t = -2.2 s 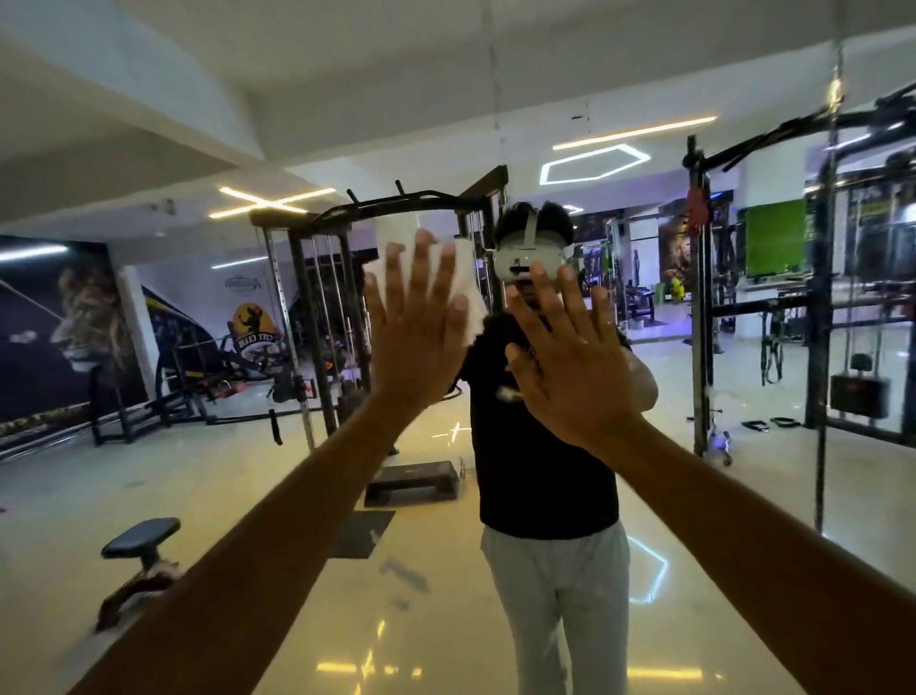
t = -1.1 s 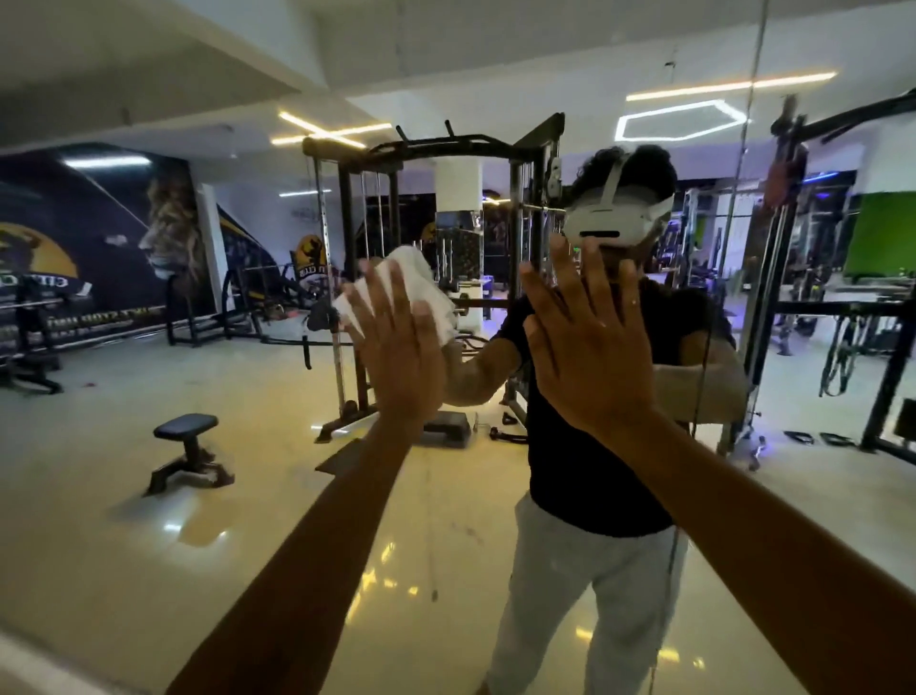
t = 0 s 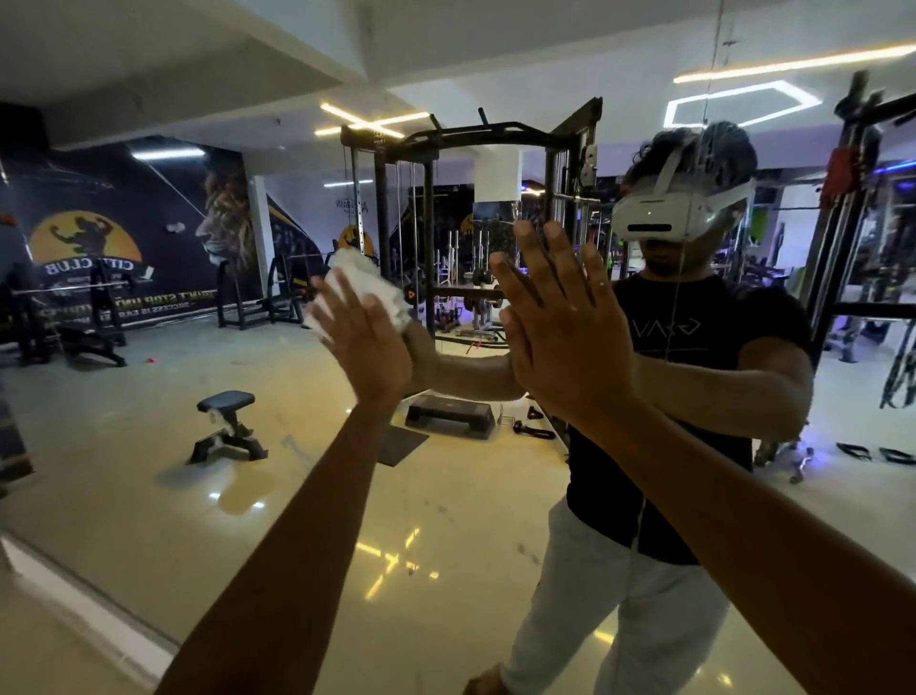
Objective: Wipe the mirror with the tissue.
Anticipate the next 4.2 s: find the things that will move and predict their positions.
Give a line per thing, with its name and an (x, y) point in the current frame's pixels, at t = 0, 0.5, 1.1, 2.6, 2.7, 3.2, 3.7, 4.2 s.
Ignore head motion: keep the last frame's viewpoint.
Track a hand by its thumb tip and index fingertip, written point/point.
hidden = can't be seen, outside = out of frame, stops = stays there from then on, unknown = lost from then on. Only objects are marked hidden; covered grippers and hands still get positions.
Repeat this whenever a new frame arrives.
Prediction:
white folded tissue: (359, 297) (471, 235) (445, 183) (537, 317) (593, 366) (617, 338) (612, 390) (613, 556)
left hand: (370, 288)/(332, 265) (509, 246)/(498, 184) (462, 181)/(433, 132) (572, 339)/(539, 284) (629, 389)/(610, 327) (644, 373)/(651, 305) (633, 422)/(639, 362) (585, 527)/(602, 531)
right hand: (509, 306)/(510, 240) (545, 282)/(566, 207) (651, 274)/(689, 194) (725, 369)/(749, 296) (721, 368)/(746, 295) (711, 367)/(740, 291) (704, 390)/(740, 320) (664, 513)/(692, 460)

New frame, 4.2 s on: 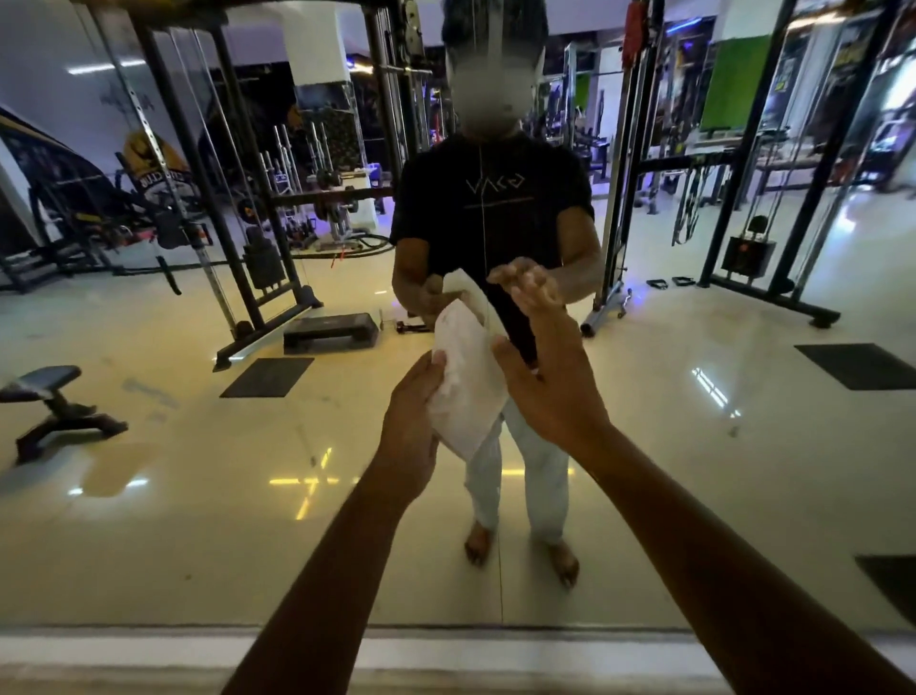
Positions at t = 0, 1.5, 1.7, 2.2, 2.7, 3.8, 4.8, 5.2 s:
white folded tissue: (467, 377) (523, 416) (525, 386) (453, 416) (460, 411) (440, 396) (382, 398) (380, 395)
left hand: (442, 362)/(456, 361) (444, 420)/(443, 423) (432, 419)/(430, 418) (369, 417)/(368, 403) (373, 396)/(362, 356) (346, 391)/(331, 352) (286, 388)/(258, 351) (285, 384)/(262, 346)
right hand: (496, 330)/(514, 287) (526, 408)/(532, 403) (520, 390)/(531, 380) (424, 432)/(451, 407) (429, 418)/(460, 386) (410, 398)/(443, 368) (346, 401)/(377, 370) (350, 397)/(375, 366)

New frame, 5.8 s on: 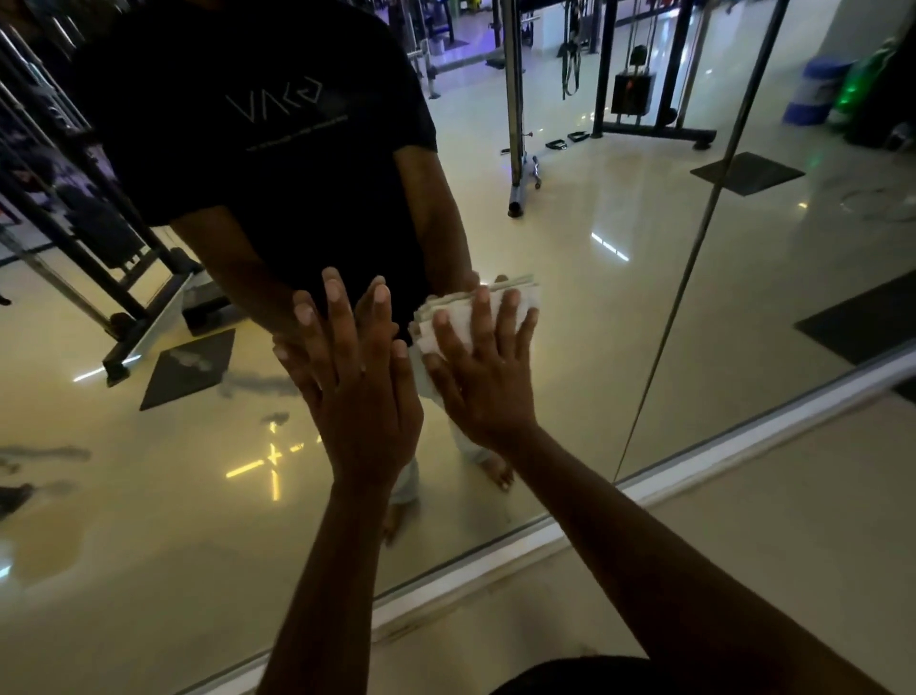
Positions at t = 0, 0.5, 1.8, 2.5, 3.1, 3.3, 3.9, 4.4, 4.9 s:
white folded tissue: (477, 322) (528, 304) (389, 348) (376, 352) (377, 330) (342, 355) (258, 376) (271, 343) (226, 372)
left hand: (390, 340)/(355, 291) (380, 348)/(353, 297) (274, 376)/(225, 327) (247, 387)/(187, 337) (187, 388)/(128, 343) (199, 390)/(127, 349) (144, 402)/(88, 357) (133, 410)/(77, 360) (131, 414)/(71, 362)
right hand: (435, 358)/(449, 301) (496, 309)/(539, 260) (341, 384)/(356, 324) (326, 373)/(361, 312) (332, 332)/(390, 280) (288, 368)/(335, 311) (207, 396)/(230, 335) (243, 348)/(258, 284) (184, 405)/(193, 339)

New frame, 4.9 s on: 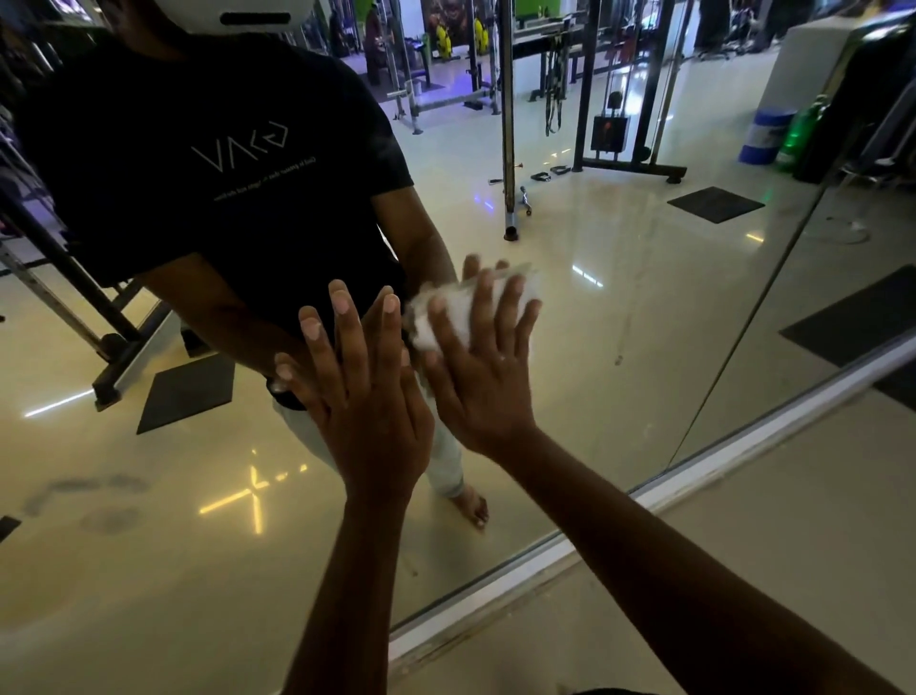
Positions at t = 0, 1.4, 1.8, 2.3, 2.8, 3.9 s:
white folded tissue: (472, 315) (542, 326) (488, 332) (468, 328) (468, 314) (362, 358)
left hand: (397, 350)/(368, 297) (424, 356)/(396, 310) (388, 354)/(355, 305) (342, 367)/(306, 315) (277, 390)/(232, 340) (178, 438)/(139, 381)
right hand: (432, 345)/(442, 286) (496, 341)/(515, 293) (441, 360)/(454, 303) (434, 360)/(442, 301) (450, 317)/(487, 269) (326, 363)/(364, 302)

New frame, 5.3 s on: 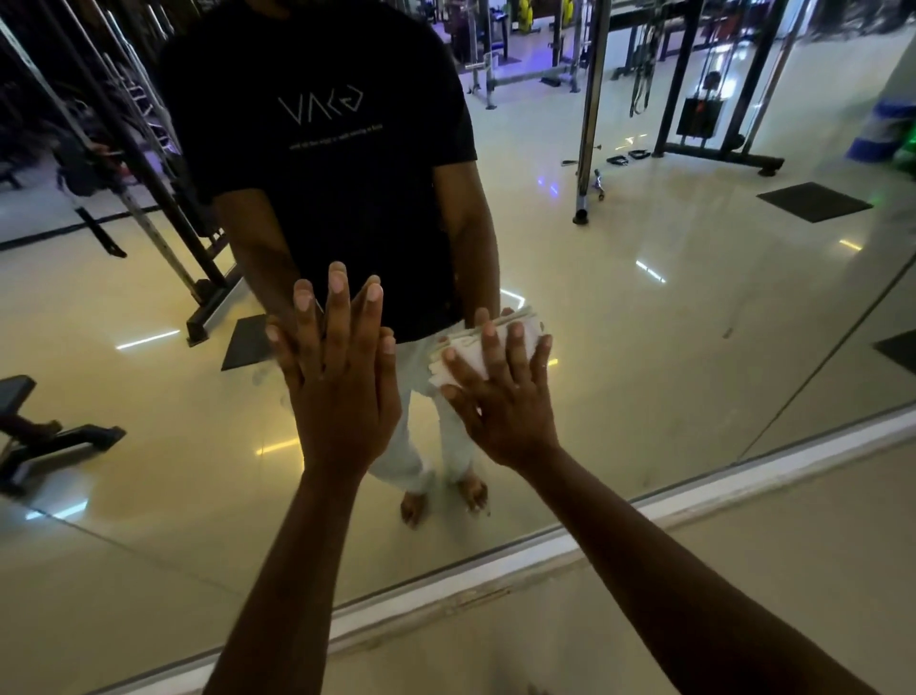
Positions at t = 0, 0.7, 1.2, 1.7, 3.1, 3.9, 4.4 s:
white folded tissue: (490, 354) (436, 319) (438, 331) (356, 356) (375, 355) (370, 391) (345, 385)
left hand: (378, 337)/(352, 287) (325, 348)/(282, 303) (244, 378)/(208, 330) (203, 390)/(173, 343) (194, 394)/(166, 346) (229, 394)/(172, 353) (228, 395)/(175, 354)
right hand: (452, 388)/(457, 342) (389, 336)/(416, 282) (401, 336)/(436, 288) (308, 369)/(343, 321) (342, 359)/(387, 318) (324, 402)/(363, 358) (297, 413)/(325, 360)

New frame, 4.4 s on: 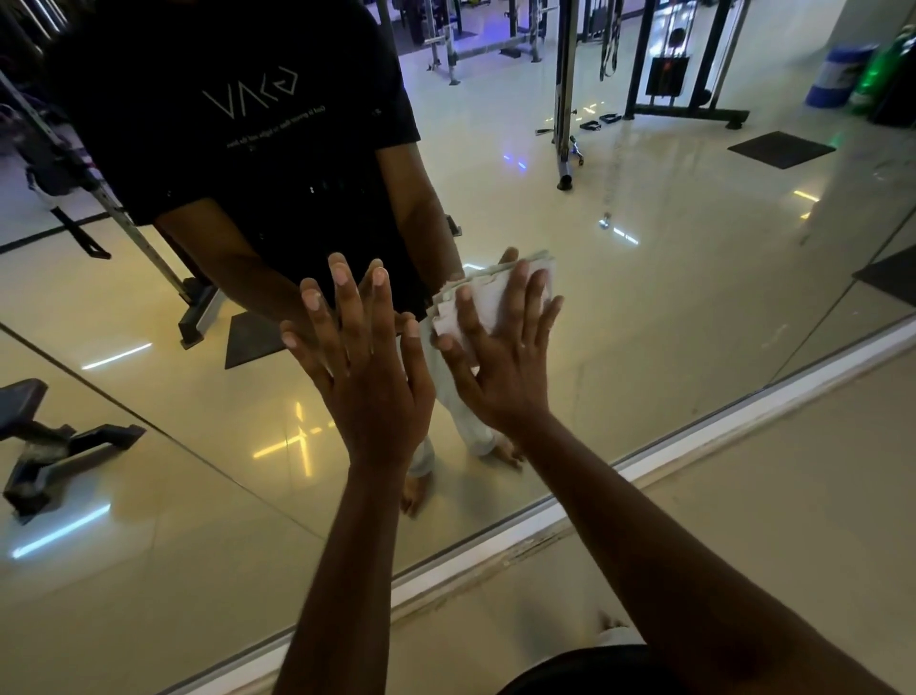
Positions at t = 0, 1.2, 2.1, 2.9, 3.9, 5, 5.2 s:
white folded tissue: (494, 305) (431, 211) (363, 251) (377, 278) (284, 323) (132, 381) (165, 374)
left hand: (402, 317)/(357, 275) (272, 295)/(227, 227) (261, 309)/(213, 242) (239, 341)/(180, 289) (141, 406)/(92, 350) outside outside
right hand: (445, 340)/(472, 283) (379, 225)/(413, 144) (326, 300)/(319, 225) (332, 321)/(335, 249) (232, 338)/(259, 272) (71, 399)/(114, 331) (102, 382)/(165, 317)

